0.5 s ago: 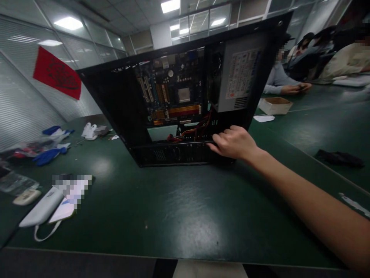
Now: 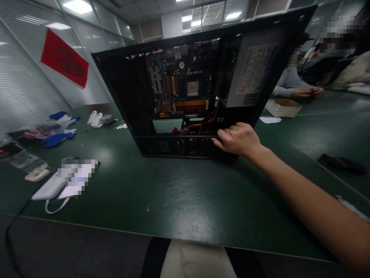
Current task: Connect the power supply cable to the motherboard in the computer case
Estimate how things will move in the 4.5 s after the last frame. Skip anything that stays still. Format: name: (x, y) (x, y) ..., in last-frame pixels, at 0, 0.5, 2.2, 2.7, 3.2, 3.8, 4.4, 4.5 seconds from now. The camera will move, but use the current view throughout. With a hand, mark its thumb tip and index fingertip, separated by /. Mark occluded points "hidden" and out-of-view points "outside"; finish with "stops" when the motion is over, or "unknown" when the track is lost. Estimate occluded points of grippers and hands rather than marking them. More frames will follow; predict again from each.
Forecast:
right hand: (215, 138)/(226, 139) (213, 139)/(226, 140) (132, 172)/(131, 166) (100, 175)/(88, 171) (95, 174)/(89, 171) (100, 178)/(87, 177) (100, 180)/(94, 176) (99, 181)/(97, 178)

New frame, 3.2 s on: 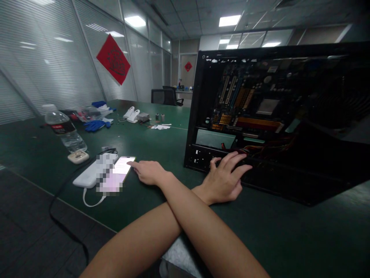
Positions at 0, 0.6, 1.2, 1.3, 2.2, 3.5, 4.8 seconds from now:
multicolored power supply cable bundle with connector: (257, 150) (257, 150) (257, 150) (257, 150) (257, 150) (237, 144) (335, 104)
left hand: (239, 180)/(251, 167) (239, 179)/(250, 166) (243, 186)/(254, 171) (243, 187)/(255, 173) (243, 186)/(259, 179) (227, 153)/(228, 148) (344, 132)/(355, 125)
right hand: (135, 169)/(127, 164) (138, 175)/(125, 170) (140, 178)/(133, 171) (140, 179)/(135, 174) (140, 196)/(150, 200) (239, 143)/(242, 145) outside

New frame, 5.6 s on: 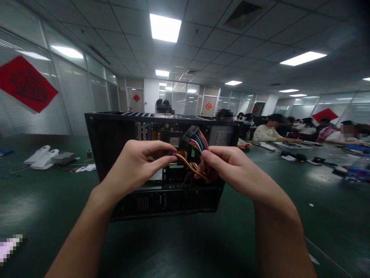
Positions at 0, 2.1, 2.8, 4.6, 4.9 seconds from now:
multicolored power supply cable bundle with connector: (195, 153) (171, 176) stops
left hand: (179, 158)/(177, 153) (165, 167)/(165, 168) (163, 167)/(163, 168) unknown
right hand: (197, 154)/(199, 171) (176, 171)/(175, 170) (176, 173)/(174, 170) (178, 173)/(175, 171) (178, 173)/(177, 172)

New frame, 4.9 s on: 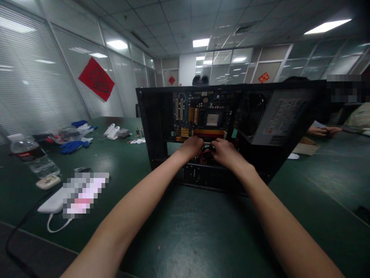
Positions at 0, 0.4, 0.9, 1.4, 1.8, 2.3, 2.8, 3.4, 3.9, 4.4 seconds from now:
left hand: (201, 147)/(201, 148) (202, 145)/(200, 147) (200, 144)/(202, 145) (204, 143)/(202, 145) (203, 145)/(201, 147) (203, 145)/(201, 146) (115, 165)/(120, 167) (88, 178)/(94, 178) (86, 182)/(94, 181) (86, 184)/(95, 180)

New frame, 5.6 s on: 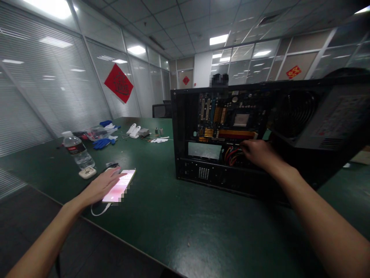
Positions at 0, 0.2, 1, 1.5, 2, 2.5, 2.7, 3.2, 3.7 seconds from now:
left hand: (119, 180)/(125, 173) (118, 179)/(124, 171) (122, 182)/(126, 172) (122, 184)/(127, 176) (116, 189)/(110, 177) (121, 196)/(111, 179) (120, 194)/(113, 178) (120, 191)/(113, 175) (129, 179)/(123, 166)

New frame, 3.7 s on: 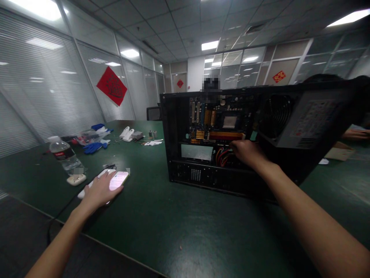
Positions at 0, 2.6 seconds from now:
left hand: (121, 184)/(115, 171) (99, 192)/(102, 184)

